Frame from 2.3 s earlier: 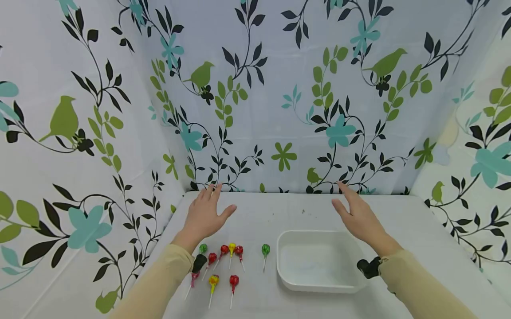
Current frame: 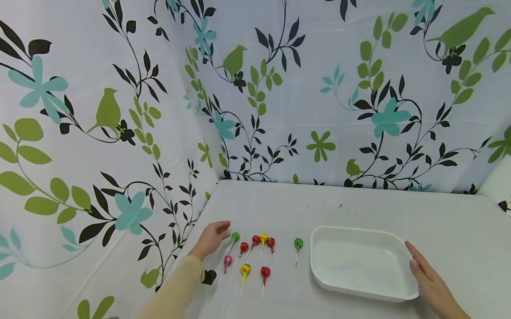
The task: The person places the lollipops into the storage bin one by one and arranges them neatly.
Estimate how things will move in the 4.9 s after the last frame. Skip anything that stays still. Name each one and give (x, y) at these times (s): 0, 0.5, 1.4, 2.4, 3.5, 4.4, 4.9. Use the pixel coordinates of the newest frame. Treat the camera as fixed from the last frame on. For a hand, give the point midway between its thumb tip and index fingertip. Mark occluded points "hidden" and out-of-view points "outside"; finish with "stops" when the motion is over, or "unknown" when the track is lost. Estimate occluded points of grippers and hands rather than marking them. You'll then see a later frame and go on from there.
green lollipop: (234, 239) (235, 238) (235, 239) (254, 221) (323, 232) (386, 241) (392, 249)
left hand: (226, 227) (233, 232) (234, 234) (252, 215) (318, 225) (379, 236) (384, 244)

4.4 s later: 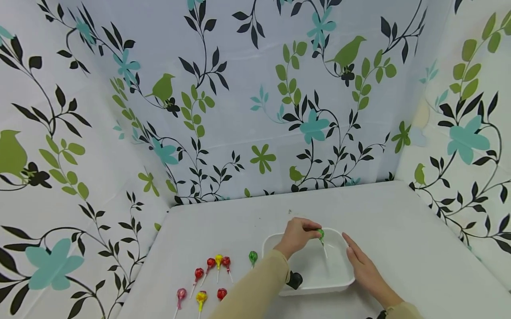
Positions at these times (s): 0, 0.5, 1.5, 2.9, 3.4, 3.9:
green lollipop: (321, 236) (328, 242) (332, 254) stops
left hand: (318, 232) (324, 238) (328, 251) (327, 246) (321, 233) (251, 202)

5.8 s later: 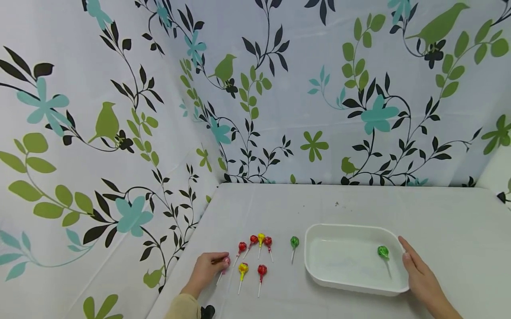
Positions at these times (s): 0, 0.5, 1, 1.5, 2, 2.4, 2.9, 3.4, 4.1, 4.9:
pink lollipop: (225, 263) (225, 260) (231, 229) (270, 214) (322, 220) (351, 226) (375, 241) (374, 251) stops
left hand: (225, 258) (224, 254) (229, 225) (267, 209) (317, 215) (347, 222) (370, 238) (368, 245) stops

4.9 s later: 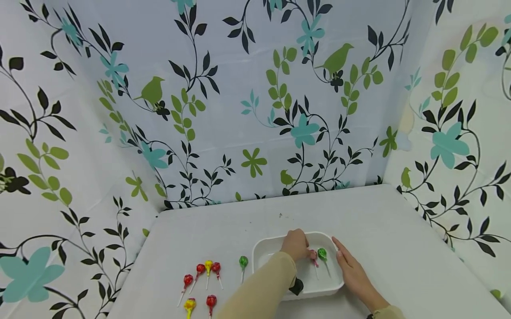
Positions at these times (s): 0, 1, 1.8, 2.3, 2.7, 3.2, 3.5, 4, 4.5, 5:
red lollipop: (187, 282) (187, 282) (187, 282) (187, 282) (187, 281) (186, 280) (186, 280) (177, 263) (190, 237) (224, 229)
left hand: (306, 251) (238, 210) (177, 237) (174, 268) (187, 273) (188, 274) (187, 273) (177, 257) (189, 232) (223, 224)

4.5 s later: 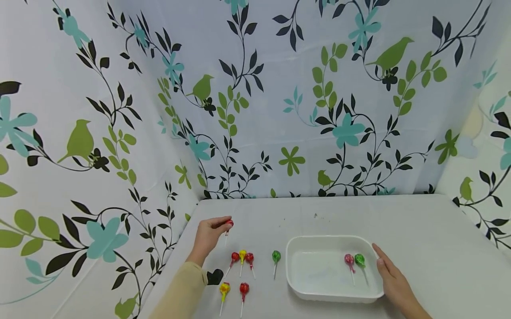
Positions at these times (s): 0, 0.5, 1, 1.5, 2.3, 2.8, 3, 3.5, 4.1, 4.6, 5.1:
red lollipop: (229, 226) (261, 221) (299, 232) (330, 245) (340, 261) (338, 263) stops
left hand: (228, 221) (260, 217) (296, 227) (328, 240) (336, 256) (335, 259) (335, 259) (335, 258) (320, 215) (244, 204) (209, 223)

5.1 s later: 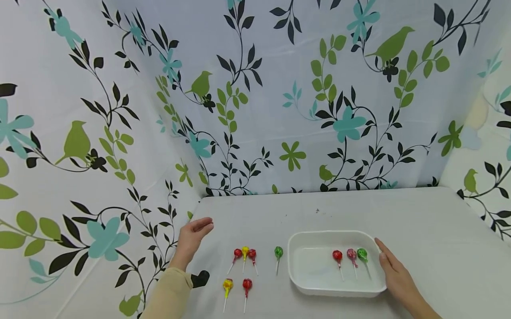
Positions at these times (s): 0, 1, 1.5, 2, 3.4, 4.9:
red lollipop: (237, 255) (237, 254) (237, 252) (232, 250) (291, 224) (330, 259)
left hand: (210, 221) (236, 248) (237, 250) (233, 247) (289, 221) (326, 250)

